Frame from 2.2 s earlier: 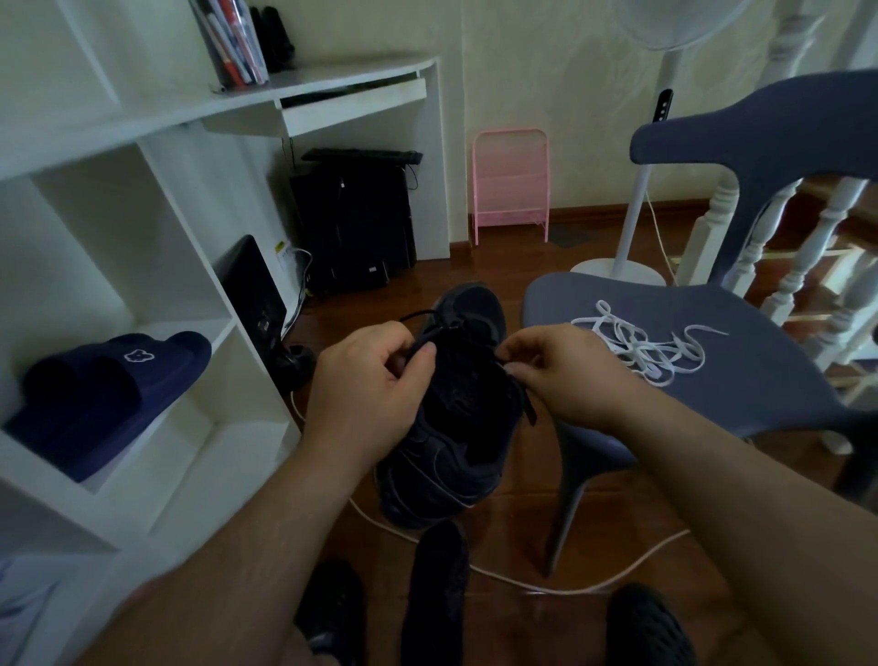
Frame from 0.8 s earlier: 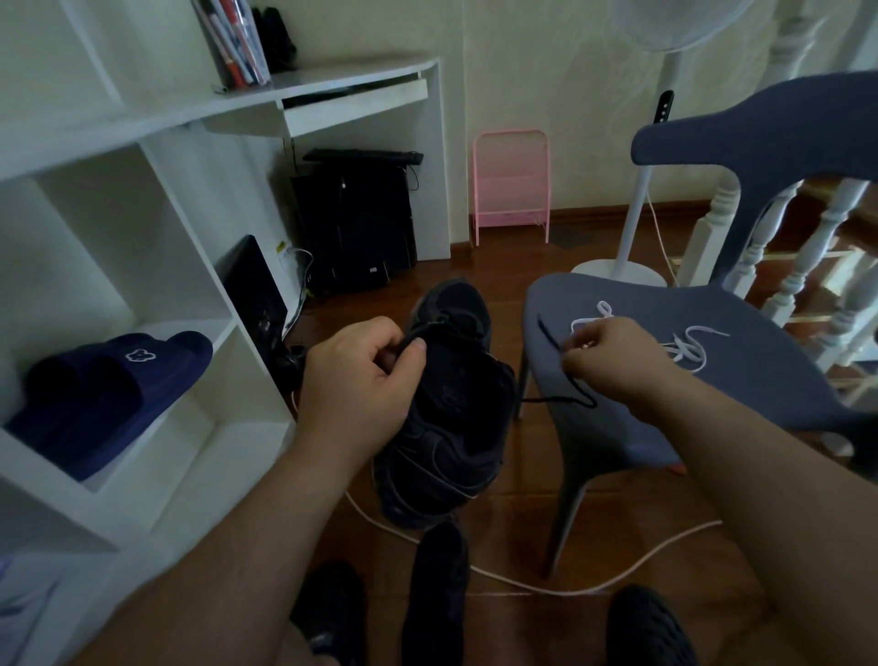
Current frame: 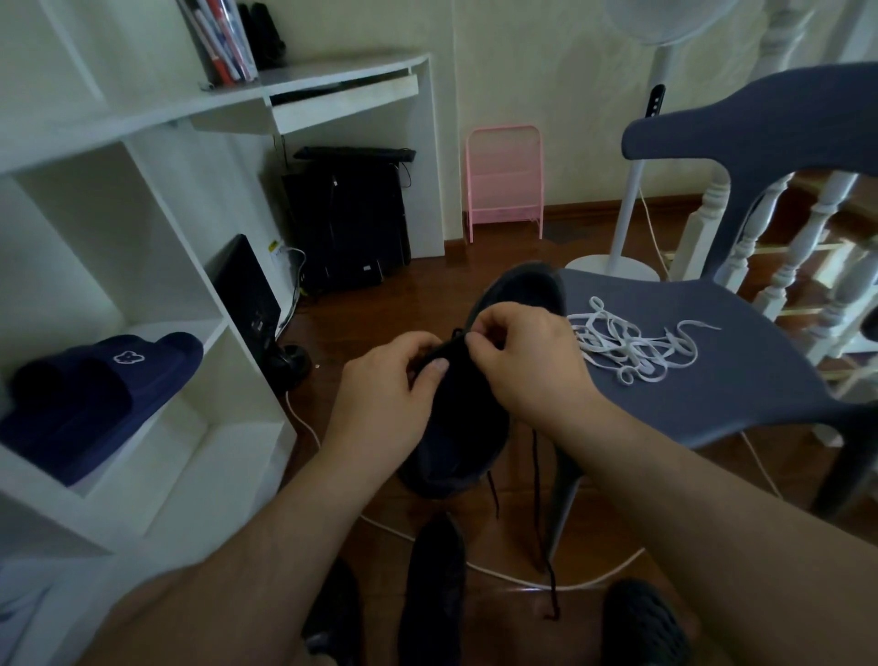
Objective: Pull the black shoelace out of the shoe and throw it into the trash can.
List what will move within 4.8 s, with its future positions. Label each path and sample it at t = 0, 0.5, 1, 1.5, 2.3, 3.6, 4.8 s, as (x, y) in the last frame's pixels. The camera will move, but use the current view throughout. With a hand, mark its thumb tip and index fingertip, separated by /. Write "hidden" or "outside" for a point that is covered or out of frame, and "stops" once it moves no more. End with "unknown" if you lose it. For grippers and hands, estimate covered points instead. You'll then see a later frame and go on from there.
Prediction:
black sneaker: (469, 391) (456, 418) (443, 409) (447, 409) (452, 412) (456, 422) (439, 377)
black shoelace: (473, 339) (452, 353) (486, 339) (492, 352) (506, 365) (454, 353) (431, 309)
left hand: (442, 355)/(444, 336) (438, 350)/(436, 365) (415, 334)/(415, 364) (416, 332)/(415, 362) (423, 334)/(419, 368) (433, 343)/(431, 376) (380, 327)/(385, 352)
right hand: (471, 330)/(472, 342) (451, 351)/(456, 360) (484, 346)/(484, 321) (502, 324)/(514, 338) (522, 324)/(538, 340) (448, 370)/(472, 357) (502, 329)/(512, 357)

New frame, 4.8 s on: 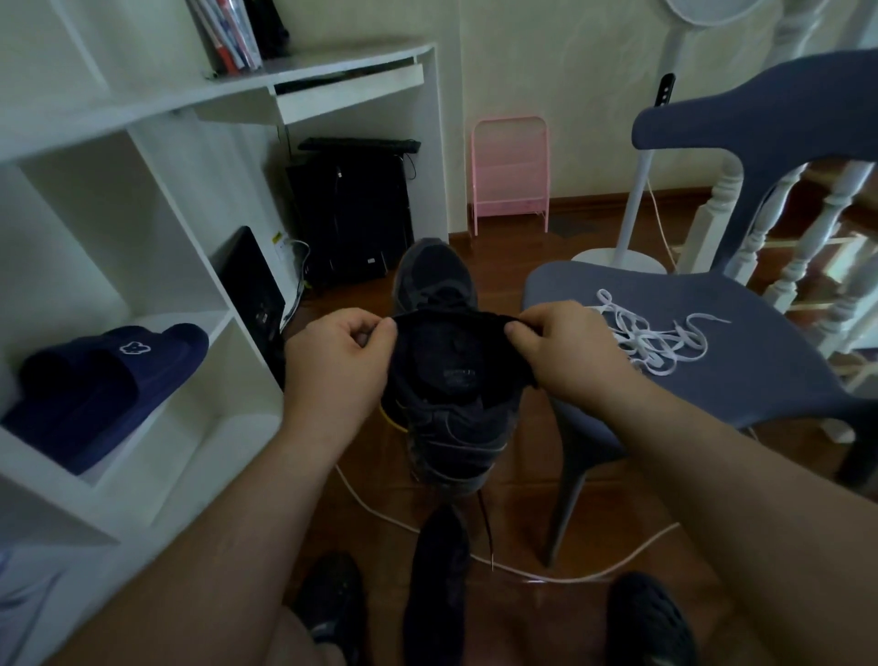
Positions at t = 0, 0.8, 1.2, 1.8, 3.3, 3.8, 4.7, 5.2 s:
black sneaker: (447, 368) (456, 404) (467, 391) (463, 405) (462, 396) (462, 381) (473, 377) (466, 406)
black shoelace: (439, 299) (454, 337) (434, 319) (462, 333) (463, 333) (436, 361) (418, 334) (450, 341)
left hand: (387, 318)/(393, 343) (461, 342)/(448, 332) (426, 333)/(420, 348) (461, 339)/(458, 341) (457, 329)/(465, 351) (432, 360)/(432, 389) (401, 355)/(409, 352) (458, 334)/(444, 329)
right hand: (510, 320)/(520, 349) (465, 338)/(490, 364) (490, 317)/(499, 339) (470, 334)/(492, 358) (474, 334)/(484, 347) (488, 322)/(493, 335) (513, 312)/(515, 326) (470, 338)/(480, 351)

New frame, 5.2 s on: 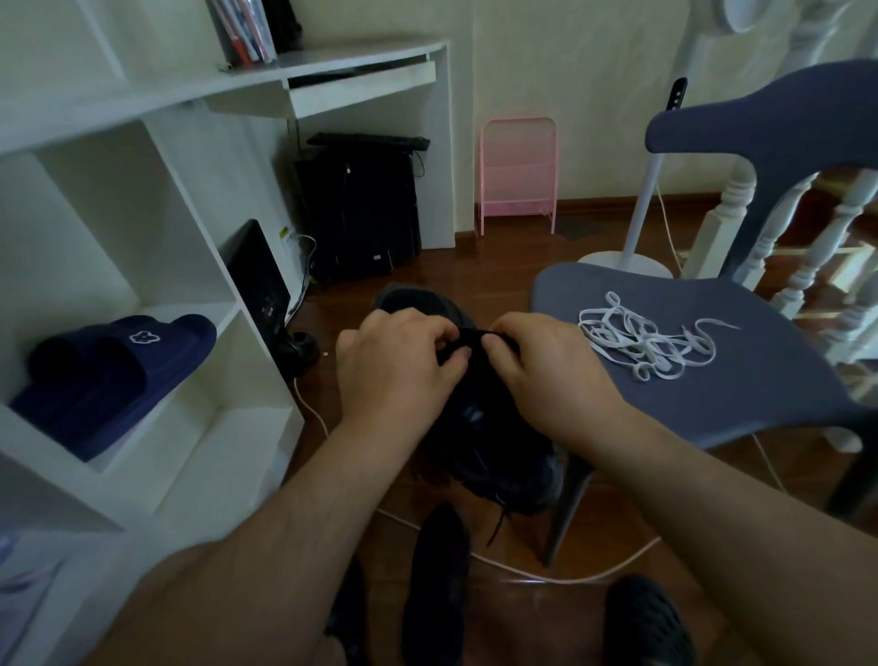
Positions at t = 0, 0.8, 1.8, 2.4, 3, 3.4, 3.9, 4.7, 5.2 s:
black sneaker: (476, 404) (475, 399) (490, 386) (474, 399) (474, 401) (505, 367) (488, 386) (486, 424) (484, 413)
black shoelace: (461, 339) (476, 338) (460, 349) (476, 340) (476, 333) (419, 402) (441, 355) (473, 354) (510, 334)
left hand: (470, 332)/(456, 327) (472, 331)/(477, 357) (468, 358)/(464, 382) (472, 333)/(480, 361) (475, 337)/(484, 359) (414, 367)/(394, 384) (474, 358)/(434, 369) (459, 354)/(456, 373) (449, 352)/(442, 372)
right hand: (482, 336)/(490, 350) (481, 340)/(503, 365) (513, 324)/(528, 347) (480, 342)/(500, 366) (479, 338)/(493, 360) (539, 309)/(557, 343) (513, 317)/(526, 346) (477, 363)/(480, 350) (520, 347)/(523, 329)

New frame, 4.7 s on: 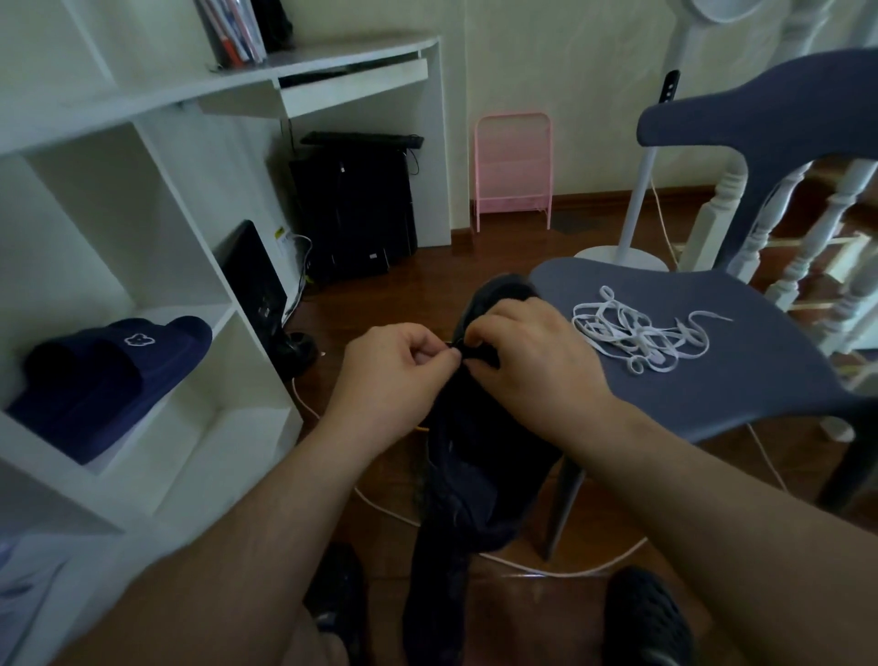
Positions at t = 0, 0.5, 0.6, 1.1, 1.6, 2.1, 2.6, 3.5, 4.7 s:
black sneaker: (480, 419) (478, 408) (478, 413) (483, 410) (487, 421) (470, 407) (476, 414) (459, 409) (466, 426)
black shoelace: (466, 350) (502, 330) (482, 339) (526, 351) (471, 348) (516, 338) (466, 340) (518, 366) (460, 359)
left hand: (452, 350)/(449, 370) (442, 349)/(436, 368) (448, 348)/(443, 371) (450, 348)/(445, 367) (463, 350)/(458, 370) (437, 343)/(432, 365) (445, 348)/(440, 367) (425, 345)/(421, 364) (456, 361)/(452, 360)
right hand: (470, 359)/(473, 345) (513, 342)/(516, 324) (485, 351)/(480, 332) (545, 338)/(570, 354) (469, 351)/(477, 346) (512, 344)/(523, 332) (468, 343)/(477, 347) (538, 333)/(563, 346) (460, 356)/(471, 365)

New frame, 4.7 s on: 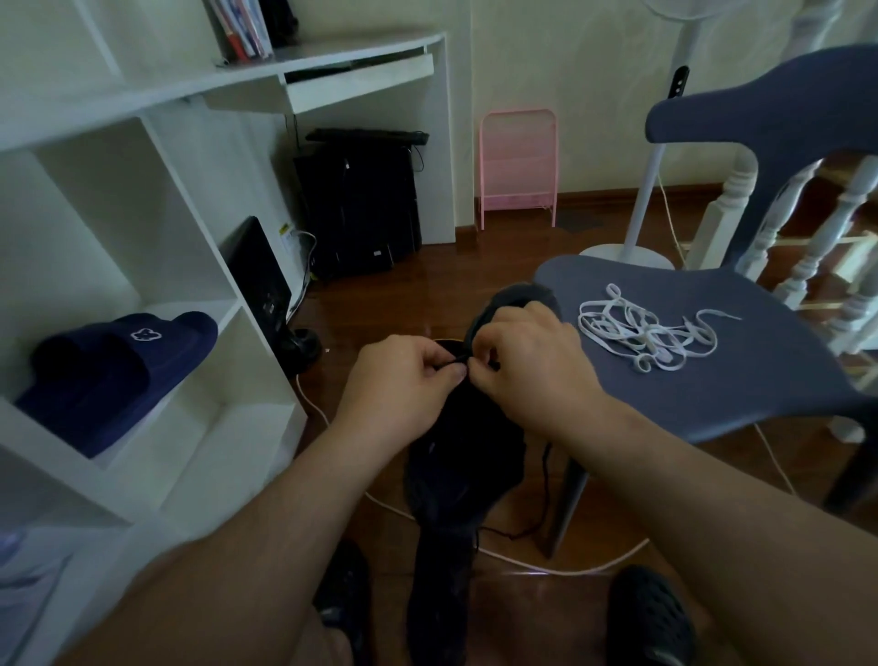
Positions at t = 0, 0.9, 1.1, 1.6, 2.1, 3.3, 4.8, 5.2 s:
black sneaker: (472, 423) (474, 416) (466, 408) (475, 409) (461, 394) (474, 407) (447, 396) (465, 399)
black shoelace: (466, 356) (461, 342) (496, 336) (465, 337) (523, 353) (458, 332) stops
left hand: (462, 358)/(458, 357) (457, 342)/(450, 360) (447, 335)/(441, 354) (453, 337)/(449, 359) (433, 329)/(429, 352) (446, 338)/(431, 368) (421, 334)/(419, 356) (438, 366)/(425, 352)
right hand: (467, 353)/(478, 362) (467, 339)/(476, 344) (504, 331)/(523, 341) (465, 346)/(470, 335) (543, 352)/(566, 359) (471, 347)/(472, 329) (471, 382)/(489, 340) (493, 344)/(500, 361)

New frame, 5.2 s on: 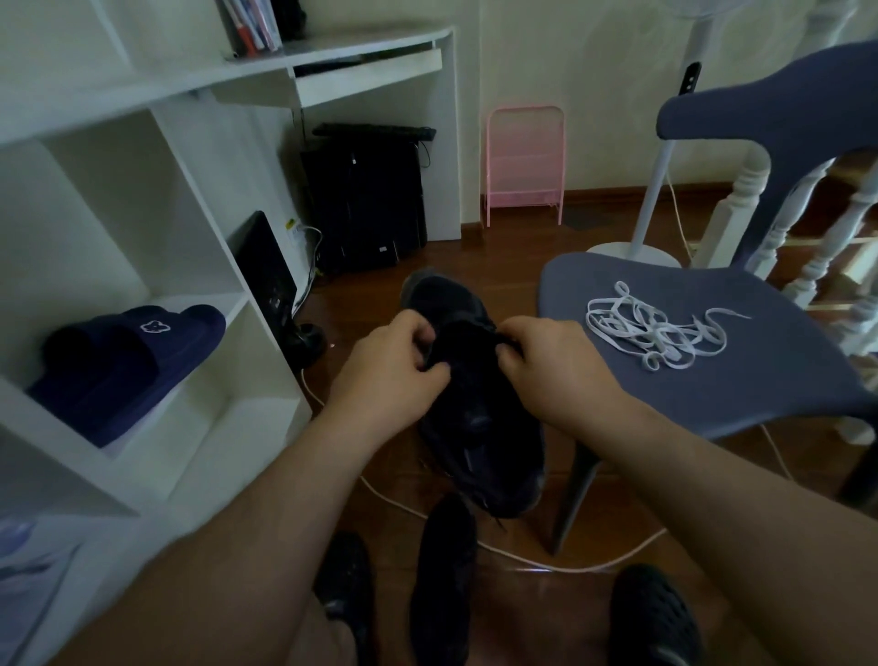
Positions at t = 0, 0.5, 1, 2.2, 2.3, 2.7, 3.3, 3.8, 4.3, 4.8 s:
black sneaker: (473, 394) (466, 395) (500, 391) (484, 400) (498, 396) (482, 403) (490, 398) (505, 393) (483, 402) (504, 394)
black shoelace: (460, 327) (461, 329) (457, 326) (481, 337) (474, 363) (480, 336) (480, 334) (438, 430) (478, 334) (376, 478)
left hand: (447, 361)/(434, 347) (463, 330)/(455, 322) (455, 351)/(445, 366) (477, 353)/(482, 375) (478, 397)/(466, 413) (480, 326)/(483, 354) (472, 333)/(463, 370) (470, 404)/(472, 419) (478, 335)/(475, 357) (440, 351)/(422, 374)
right hand: (502, 339)/(509, 356) (477, 333)/(483, 339) (509, 319)/(516, 333) (491, 331)/(506, 350) (506, 323)/(516, 340) (487, 329)/(503, 351) (502, 327)/(513, 345) (513, 322)/(526, 338) (491, 330)/(510, 351) (527, 320)/(544, 336)

